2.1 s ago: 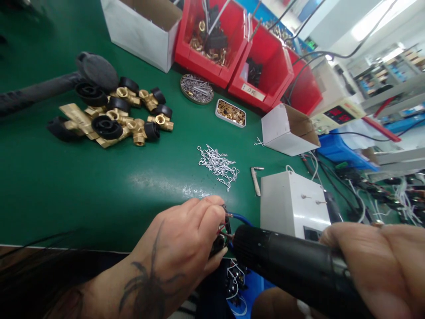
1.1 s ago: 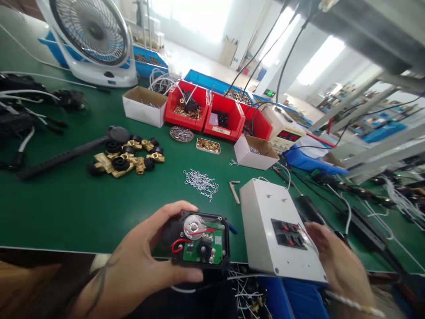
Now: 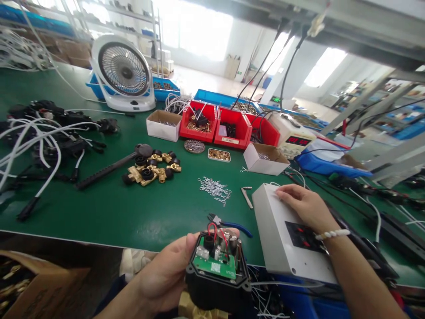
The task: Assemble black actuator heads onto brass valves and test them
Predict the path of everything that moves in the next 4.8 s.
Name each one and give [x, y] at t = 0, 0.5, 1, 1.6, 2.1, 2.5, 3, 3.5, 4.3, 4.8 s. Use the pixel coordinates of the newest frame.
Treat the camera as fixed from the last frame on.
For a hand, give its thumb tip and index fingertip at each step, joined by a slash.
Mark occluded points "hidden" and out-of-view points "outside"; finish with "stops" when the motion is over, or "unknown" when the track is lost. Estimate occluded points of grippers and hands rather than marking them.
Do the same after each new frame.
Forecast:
black actuator with brass valve: [216, 270] [214, 235] [214, 235] [213, 233] [212, 236] [211, 235] [210, 234] [185, 232] [185, 238] [184, 239]
left hand: [201, 230]/[238, 237] [212, 226]/[216, 211] [205, 221]/[207, 211] [195, 214]/[214, 215] [195, 213]/[216, 220] [194, 217]/[216, 221] [193, 219]/[215, 222] [196, 223]/[211, 224] [194, 226]/[214, 227] [191, 224]/[214, 228]
right hand: [275, 191]/[276, 194] [279, 185]/[281, 199] [278, 184]/[281, 199] [278, 183]/[280, 199] [278, 183]/[280, 199] [279, 184]/[280, 198] [278, 185]/[280, 198] [279, 185]/[280, 198] [280, 184]/[279, 195] [274, 189]/[278, 194]

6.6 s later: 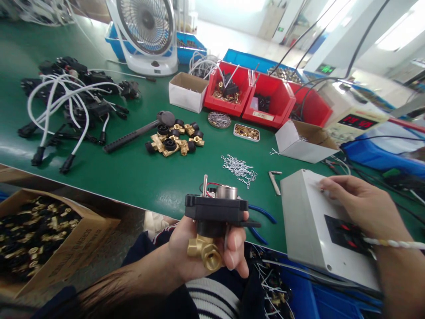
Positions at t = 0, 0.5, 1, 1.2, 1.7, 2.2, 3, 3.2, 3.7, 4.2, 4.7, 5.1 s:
black actuator with brass valve: [214, 218] [217, 222] [240, 215] [242, 216] [246, 217] [240, 214] [262, 258] [265, 260] [255, 228] [254, 226] [252, 223] [248, 216]
left hand: [218, 201]/[252, 210] [217, 201]/[248, 221] [218, 194]/[252, 202] [221, 196]/[253, 203] [225, 193]/[251, 199] [248, 210]/[239, 194] [251, 277]/[260, 225] [262, 278]/[260, 225] [260, 227]/[250, 203] [247, 205]/[256, 205] [242, 204]/[251, 199] [242, 201]/[244, 190]
right hand: [323, 181]/[322, 185] [318, 180]/[322, 185] [318, 182]/[321, 186] [317, 182]/[321, 186] [315, 183]/[319, 185] [315, 183]/[320, 186] [320, 182]/[321, 187] [320, 183]/[321, 186] [319, 183]/[321, 187] [316, 183]/[319, 185] [339, 170]/[326, 190] [337, 171]/[325, 190]

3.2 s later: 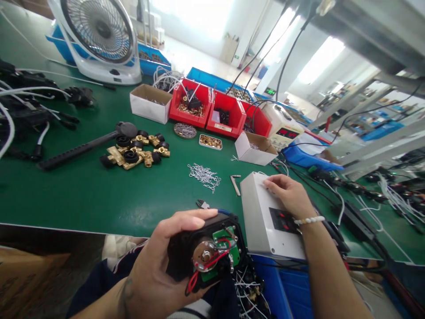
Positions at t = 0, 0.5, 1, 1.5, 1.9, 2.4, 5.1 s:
black actuator with brass valve: [211, 254] [208, 228] [207, 226] [205, 224] [203, 218] [198, 217] hidden
left hand: [213, 272]/[202, 224] [208, 226]/[207, 206] [198, 208]/[211, 207] [194, 208]/[206, 203] [195, 206]/[201, 195] [178, 200]/[203, 203] unknown
right hand: [263, 181]/[265, 184] [262, 181]/[265, 184] [261, 181]/[264, 183] [271, 170]/[268, 186] [271, 171]/[268, 186] [266, 173]/[268, 187] unknown

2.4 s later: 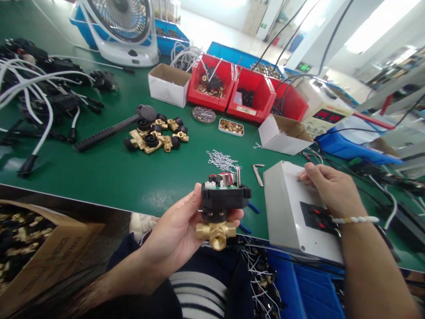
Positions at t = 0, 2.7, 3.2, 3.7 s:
black actuator with brass valve: [222, 206] hidden hidden [214, 187]

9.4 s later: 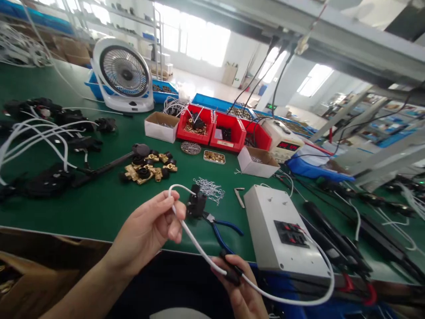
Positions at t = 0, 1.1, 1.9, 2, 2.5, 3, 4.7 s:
black actuator head with white cable: [197, 202] [183, 205] [183, 204] [182, 204] [183, 205] [182, 203] [203, 257]
white test cable with black connector: [292, 302] [310, 302] [313, 293] [313, 293] [312, 295] [308, 292] [245, 263]
left hand: [175, 198]/[181, 197] [177, 276]/[185, 281] [215, 276]/[224, 269] [216, 275]/[223, 272] [214, 270]/[216, 282] [216, 266]/[212, 286] [208, 284]/[204, 227]
right hand: [237, 287]/[227, 258] [257, 283]/[250, 271] [261, 282]/[254, 274] [264, 285]/[254, 276] [264, 287]/[256, 276] [251, 282]/[246, 275] [280, 213]/[267, 197]

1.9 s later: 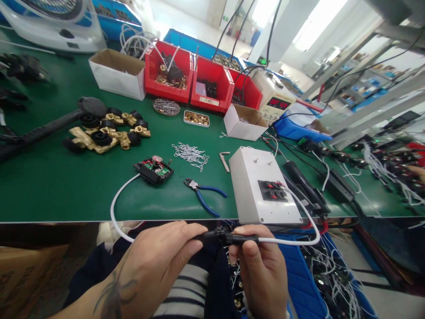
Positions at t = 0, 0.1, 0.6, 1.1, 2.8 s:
black actuator head with white cable: [154, 170] [153, 170] [154, 171] [153, 170] [182, 225]
white test cable with black connector: [296, 243] [296, 243] [295, 246] [291, 242] [228, 226]
left hand: [196, 240]/[207, 232] [196, 239]/[206, 235] [194, 235]/[198, 244] [197, 231]/[194, 248] [187, 249]/[180, 194]
right hand: [244, 239]/[237, 232] [247, 241]/[237, 234] [247, 244]/[239, 234] [234, 240]/[229, 234] [270, 169]/[255, 155]

